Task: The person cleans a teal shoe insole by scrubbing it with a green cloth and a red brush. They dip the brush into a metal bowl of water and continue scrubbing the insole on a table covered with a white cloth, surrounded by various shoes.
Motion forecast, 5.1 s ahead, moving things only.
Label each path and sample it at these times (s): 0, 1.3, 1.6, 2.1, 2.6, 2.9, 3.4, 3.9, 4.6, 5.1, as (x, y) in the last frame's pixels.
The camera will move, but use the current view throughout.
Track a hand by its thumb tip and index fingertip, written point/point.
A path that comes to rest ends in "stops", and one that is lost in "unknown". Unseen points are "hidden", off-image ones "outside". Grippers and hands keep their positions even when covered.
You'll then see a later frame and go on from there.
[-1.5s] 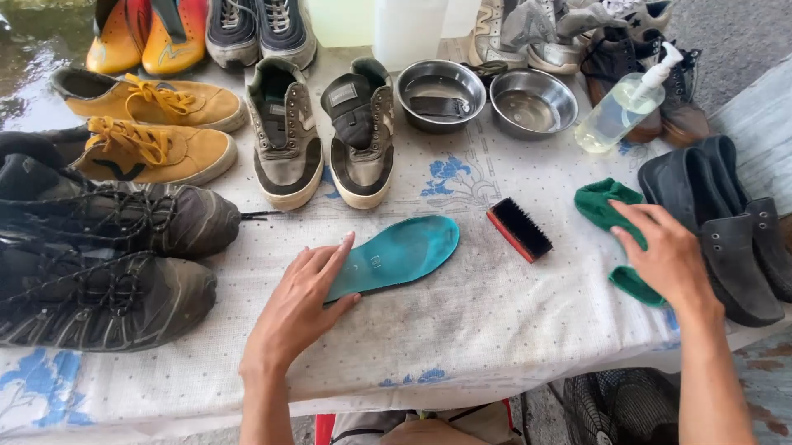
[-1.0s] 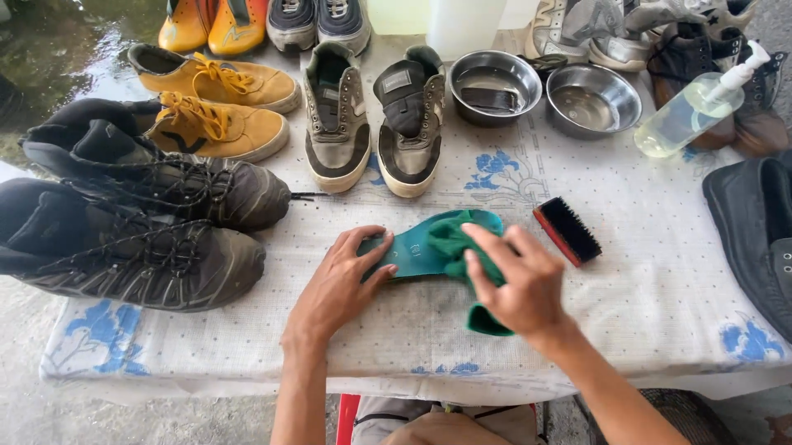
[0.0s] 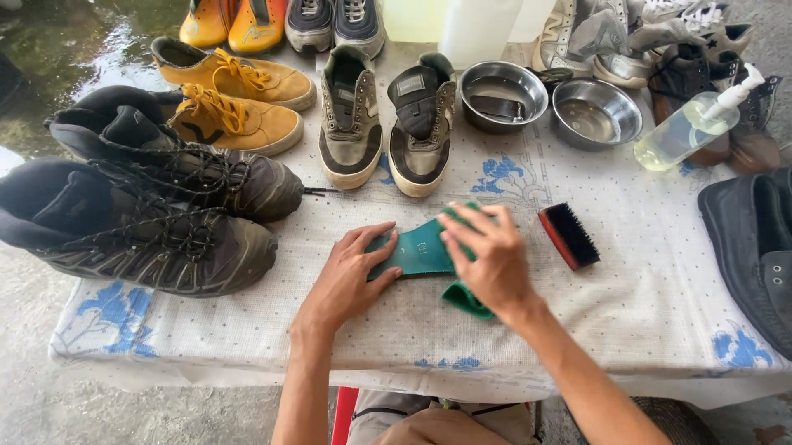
teal shoe insole: (424, 248) (437, 246) (434, 245) (437, 246) (438, 245) (435, 246) (405, 257) (435, 245) stops
green cloth: (468, 262) (500, 254) (490, 274) (517, 256) (509, 249) (493, 266) (445, 254) (518, 249) (522, 241) (498, 231)
right hand: (445, 232)/(439, 222) (489, 209)/(493, 208) (466, 237)/(472, 238) (493, 212)/(499, 213) (488, 199)/(498, 200) (466, 230)/(477, 231) (419, 255)/(416, 227) (499, 244)/(497, 234) (508, 232)/(504, 223) (486, 234)/(480, 230)

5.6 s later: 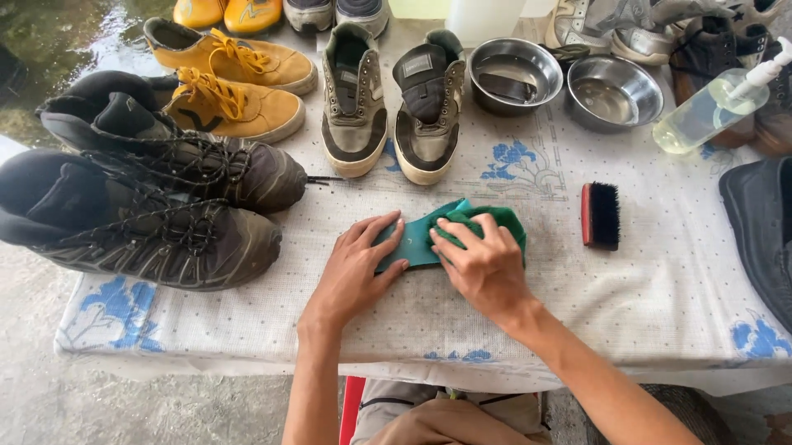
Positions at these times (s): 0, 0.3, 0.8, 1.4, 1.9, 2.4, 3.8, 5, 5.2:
teal shoe insole: (421, 241) (446, 234) (430, 239) (416, 245) (444, 236) (443, 234) (463, 266) (477, 265) (477, 265)
green cloth: (483, 230) (568, 186) (479, 227) (472, 230) (524, 189) (532, 224) (729, 245) stops
red brush with black bristles: (600, 215) (600, 215) (600, 215) (600, 215) (600, 215) (600, 215) (600, 215) (514, 35) (511, 37)
left hand: (409, 263)/(405, 224) (410, 263)/(406, 224) (411, 263)/(407, 225) (410, 264)/(407, 226) (411, 264)/(407, 226) (411, 264)/(407, 227) (474, 214)/(493, 148) (458, 303)/(466, 198) (457, 302)/(466, 198)
right hand: (441, 245)/(435, 238) (548, 178)/(548, 171) (449, 235)/(444, 231) (426, 231)/(424, 231) (504, 188)/(501, 180) (512, 214)/(511, 215) (580, 230)/(658, 185) (504, 68)/(503, 44) (502, 72)/(501, 46)

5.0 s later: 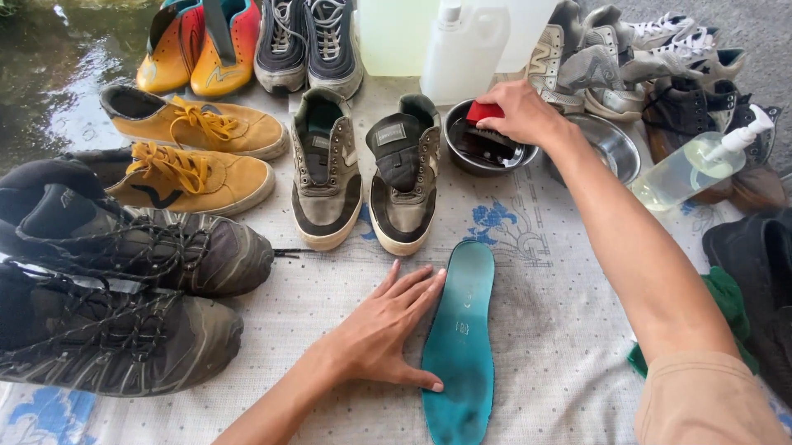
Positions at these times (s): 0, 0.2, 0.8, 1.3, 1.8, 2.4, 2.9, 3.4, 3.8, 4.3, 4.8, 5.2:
red brush with black bristles: (486, 117) (485, 119) (476, 123) (508, 29) (503, 70) (510, 56) (488, 104) (489, 110) (498, 79) (503, 90) (476, 104) (549, 88)
right hand: (480, 127)/(478, 103) (478, 130)/(476, 104) (476, 135)/(471, 109) (507, 42)/(503, 10) (507, 79)/(499, 53) (516, 65)/(512, 39) (493, 116)/(481, 90) (495, 119)/(484, 103) (514, 84)/(496, 72) (508, 98)/(501, 72) (480, 108)/(469, 94) (550, 68)/(564, 42)

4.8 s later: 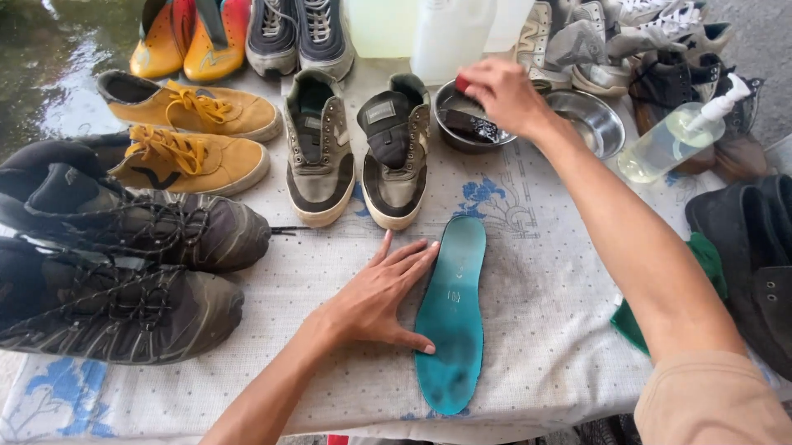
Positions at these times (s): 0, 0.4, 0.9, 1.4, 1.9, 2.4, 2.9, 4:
red brush with black bristles: (464, 85) (533, 66) (574, 122) (566, 127) (591, 96) (618, 84) (616, 91) (598, 139)
right hand: (469, 89)/(457, 75) (533, 46)/(547, 20) (565, 125)/(566, 107) (558, 134)/(556, 115) (586, 103)/(588, 70) (619, 87)/(621, 42) (611, 106)/(628, 62) (601, 155)/(611, 123)

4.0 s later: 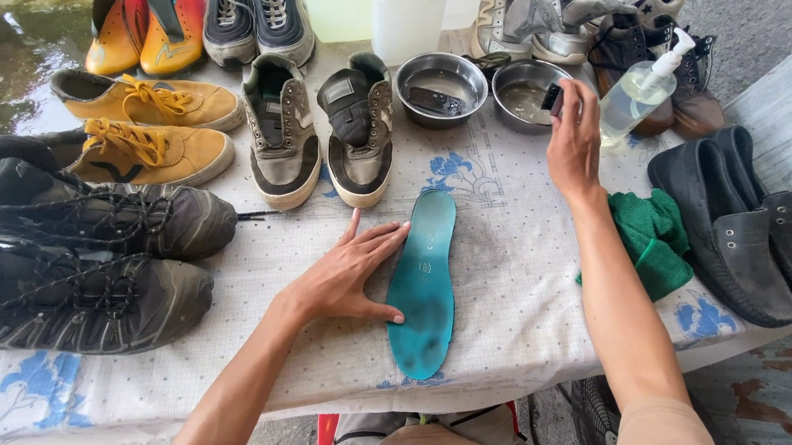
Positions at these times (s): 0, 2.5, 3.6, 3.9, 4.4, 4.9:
red brush with black bristles: (553, 99) hidden (574, 10) (572, 26) (561, 38) (526, 121)

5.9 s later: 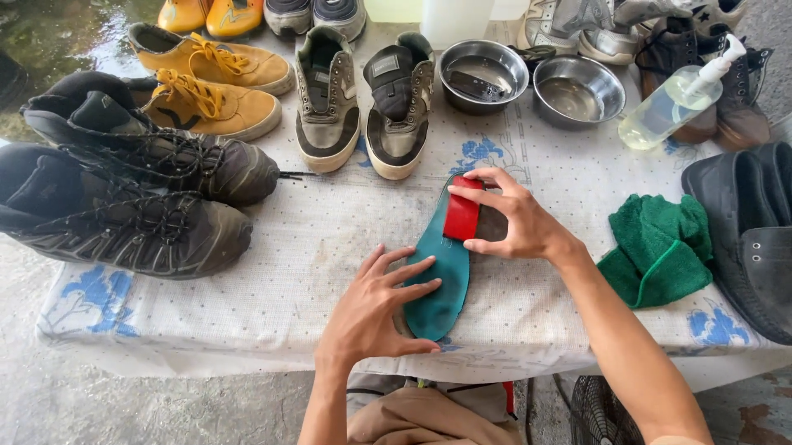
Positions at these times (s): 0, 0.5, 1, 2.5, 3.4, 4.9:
teal shoe insole: (443, 262) (443, 259) (444, 261) (446, 245) (444, 242) (440, 226)
red brush with black bristles: (463, 209) (449, 209) (444, 211) (462, 191) (480, 184) (475, 204)
left hand: (442, 350)/(442, 285) (445, 337)/(440, 278) (446, 339)/(440, 279) (445, 336)/(440, 277) (433, 322)/(440, 269) (432, 291)/(434, 261)
right hand: (463, 245)/(452, 190) (447, 240)/(438, 192) (441, 232)/(433, 185) (459, 230)/(451, 186) (471, 218)/(468, 177) (470, 225)/(464, 184)

